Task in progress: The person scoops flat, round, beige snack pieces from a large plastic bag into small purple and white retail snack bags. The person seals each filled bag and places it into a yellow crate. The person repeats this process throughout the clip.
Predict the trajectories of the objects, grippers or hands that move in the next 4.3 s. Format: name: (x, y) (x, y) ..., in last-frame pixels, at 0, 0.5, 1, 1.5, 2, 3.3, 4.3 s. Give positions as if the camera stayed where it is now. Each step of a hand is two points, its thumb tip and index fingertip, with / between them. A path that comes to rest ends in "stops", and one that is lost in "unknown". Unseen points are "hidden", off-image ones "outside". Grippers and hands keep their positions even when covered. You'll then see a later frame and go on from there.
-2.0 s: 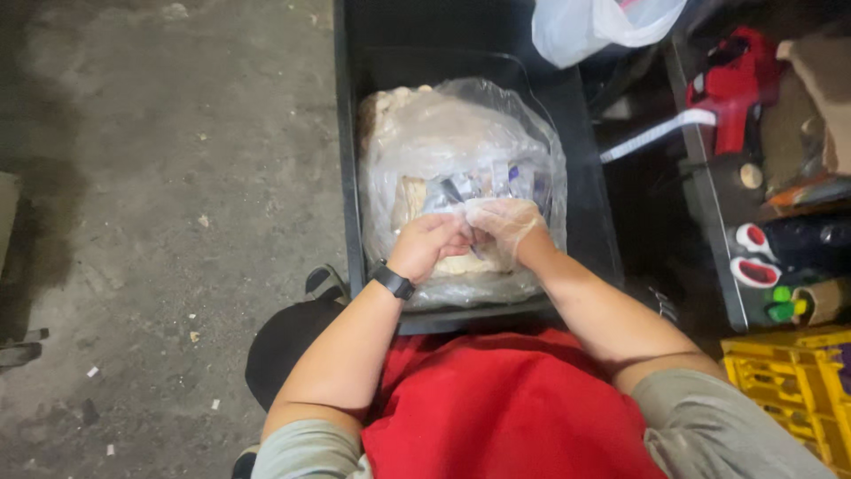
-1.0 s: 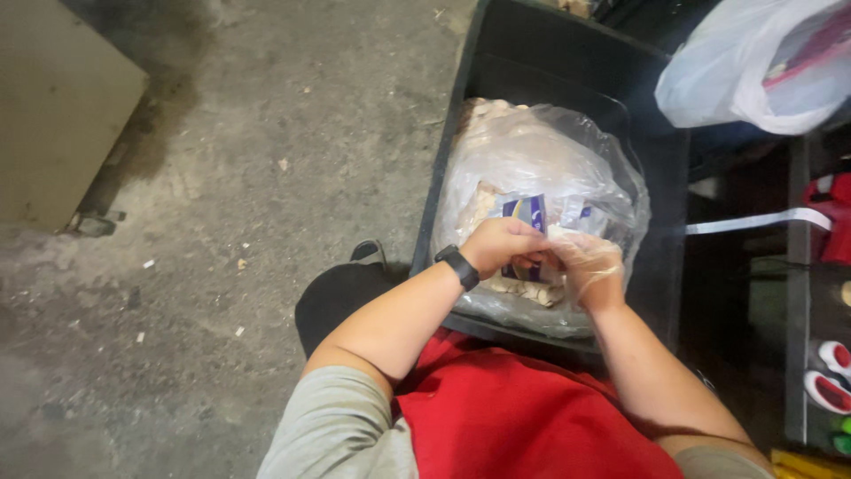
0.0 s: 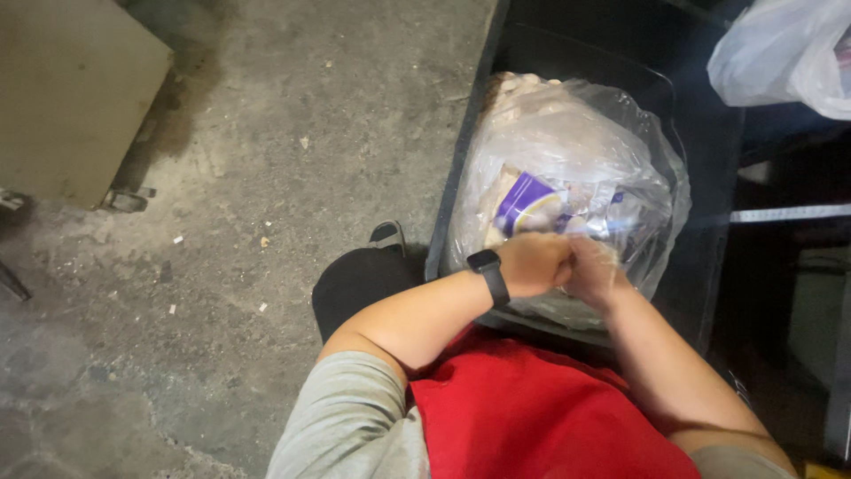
purple and white snack pouch: (532, 213) (583, 226) (583, 217) (573, 220) (561, 221) (559, 216) (568, 213)
left hand: (567, 262)/(564, 254) (551, 214)/(541, 209) (545, 207)/(529, 204) (536, 194)/(531, 193) (526, 198)/(540, 180) (520, 194)/(514, 196) (522, 199)/(521, 202)
right hand: (555, 255)/(551, 250) (627, 207)/(604, 210) (599, 231)/(591, 207) (579, 245)/(577, 227) (581, 262)/(576, 238) (588, 239)/(585, 230) (608, 223)/(596, 221)

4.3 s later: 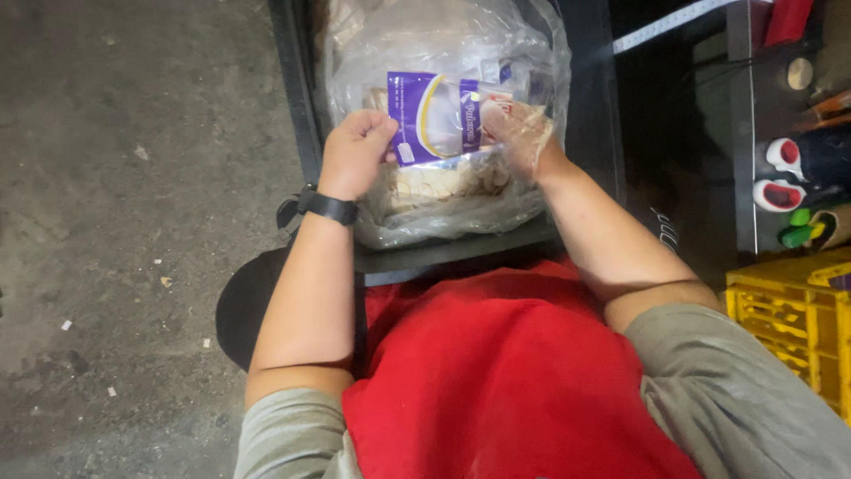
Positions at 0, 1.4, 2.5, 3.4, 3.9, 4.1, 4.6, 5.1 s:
purple and white snack pouch: (445, 117) (387, 161) (369, 142) (395, 140) (399, 138) (401, 127) (403, 124) (413, 131)
left hand: (391, 123)/(393, 126) (357, 160)/(364, 139) (343, 144)/(342, 130) (360, 144)/(362, 133) (365, 145)/(363, 130) (364, 144)/(364, 114) (369, 142)/(367, 109) (380, 152)/(388, 137)
right hand: (488, 111)/(478, 112) (435, 248)/(438, 227) (440, 261)/(436, 251) (428, 230)/(429, 227) (418, 201)/(416, 193) (412, 209)/(409, 199) (424, 210)/(417, 195) (519, 151)/(473, 133)

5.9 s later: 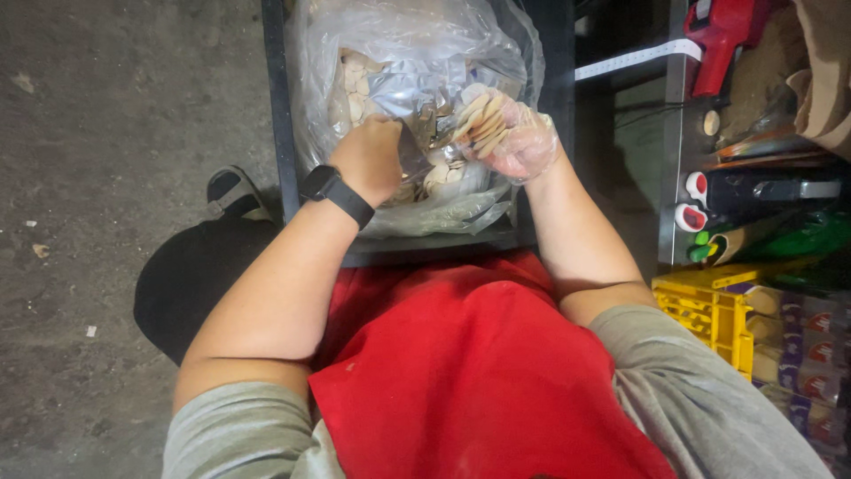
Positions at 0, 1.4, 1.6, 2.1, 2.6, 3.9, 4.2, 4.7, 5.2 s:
purple and white snack pouch: (412, 136) (413, 161) (395, 133) (383, 127) (385, 135) (420, 143) (455, 111) (454, 125) (459, 137)
handful of round beige snack pieces: (481, 122) (424, 156) hidden hidden hidden hidden hidden hidden hidden
left hand: (386, 150)/(394, 142) (403, 163)/(405, 153) (386, 149)/(378, 135) (364, 139)/(369, 117) (369, 139)/(372, 123) (410, 117)/(380, 77) (422, 109)/(430, 89) (429, 127)/(429, 85) (443, 146)/(438, 104)
right hand: (507, 144)/(470, 103) (413, 175)/(407, 151) (436, 132)/(429, 123) (407, 191)/(432, 148) (427, 136)/(427, 119) (436, 151)/(437, 139) (480, 128)/(480, 115) (487, 131)/(481, 123) (489, 142)/(475, 125)

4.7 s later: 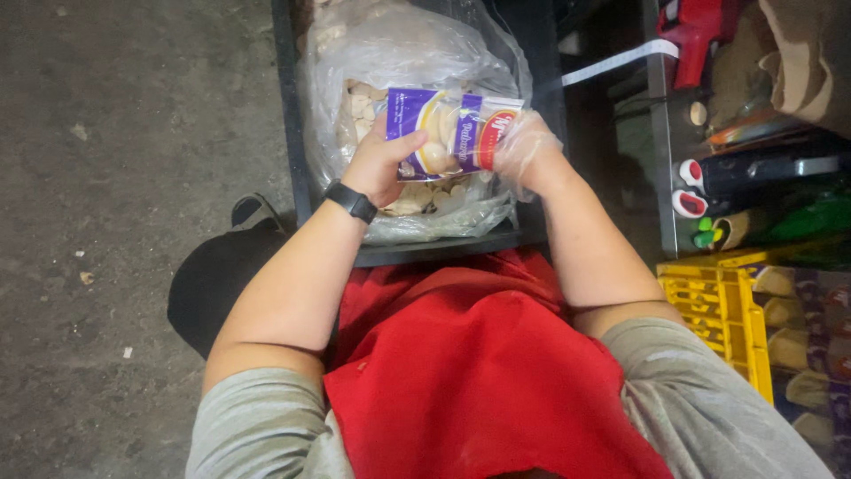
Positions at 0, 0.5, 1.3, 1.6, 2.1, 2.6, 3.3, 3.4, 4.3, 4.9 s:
purple and white snack pouch: (449, 133) (455, 144) (453, 151) (458, 148) (455, 144) (572, 157) (750, 389) (758, 418) hidden hidden
left hand: (425, 134)/(424, 99) (440, 152)/(434, 116) (428, 147)/(431, 123) (417, 129)/(435, 123) (447, 168)/(452, 134) (405, 161)/(375, 106) (351, 147)/(324, 112) (347, 145)/(318, 110) (349, 137)/(344, 127) (437, 231)/(492, 238)
right hand: (481, 137)/(476, 131) (484, 148)/(471, 134) (481, 173)/(467, 151) (484, 152)/(478, 138) (502, 124)/(477, 108) (616, 168)/(612, 156) (749, 407)/(769, 418) (764, 427)/(780, 433) (718, 272)/(738, 257) (470, 163)/(477, 147)

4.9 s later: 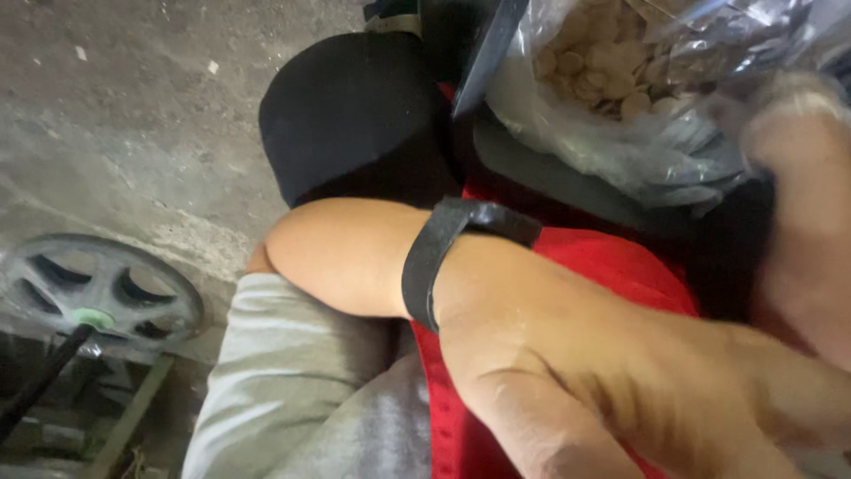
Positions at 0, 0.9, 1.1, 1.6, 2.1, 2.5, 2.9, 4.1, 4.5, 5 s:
purple and white snack pouch: hidden hidden hidden hidden (716, 1) (718, 30) (730, 7) (651, 79) (671, 69) (672, 77)
left hand: (698, 412)/(749, 431) (764, 318)/(844, 334) (778, 334)/outside (817, 169)/(832, 108) (663, 19)/outside outside/(669, 1) outside (707, 37)/(690, 25) (703, 69)/(689, 41) (702, 64)/(692, 41)
right hand: (744, 86)/(778, 63) (706, 4)/outside (709, 3)/outside (773, 28)/(805, 0) (811, 71)/outside (755, 67)/(802, 4) (753, 45)/outside (745, 29)/(725, 10) (745, 32)/(733, 10) (748, 44)/(732, 24)

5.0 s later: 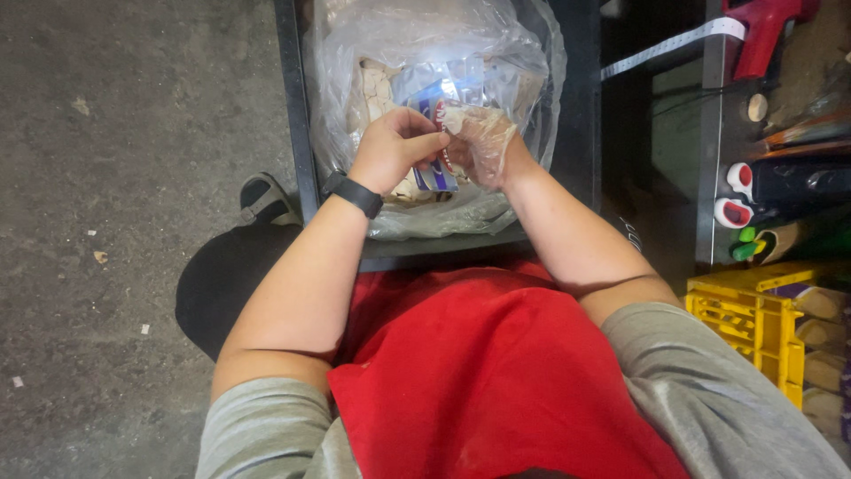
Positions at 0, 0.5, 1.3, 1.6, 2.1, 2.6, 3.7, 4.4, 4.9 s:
purple and white snack pouch: (436, 153) (433, 130) (447, 127) (452, 119) (456, 112) (449, 122) (444, 128) stops
left hand: (443, 139)/(433, 133) (410, 133)/(401, 118) (423, 144)/(425, 131) (434, 131)/(420, 108) (417, 117)/(401, 97) (407, 111)/(392, 114) (399, 105)/(394, 100) (405, 109)/(399, 106) (407, 108)/(401, 105)
right hand: (452, 119)/(443, 116) (451, 115)/(454, 115) (471, 104)/(464, 98) (489, 106)/(486, 112) (487, 91)/(492, 91) (478, 132)/(460, 122) (468, 133)/(453, 121) stops

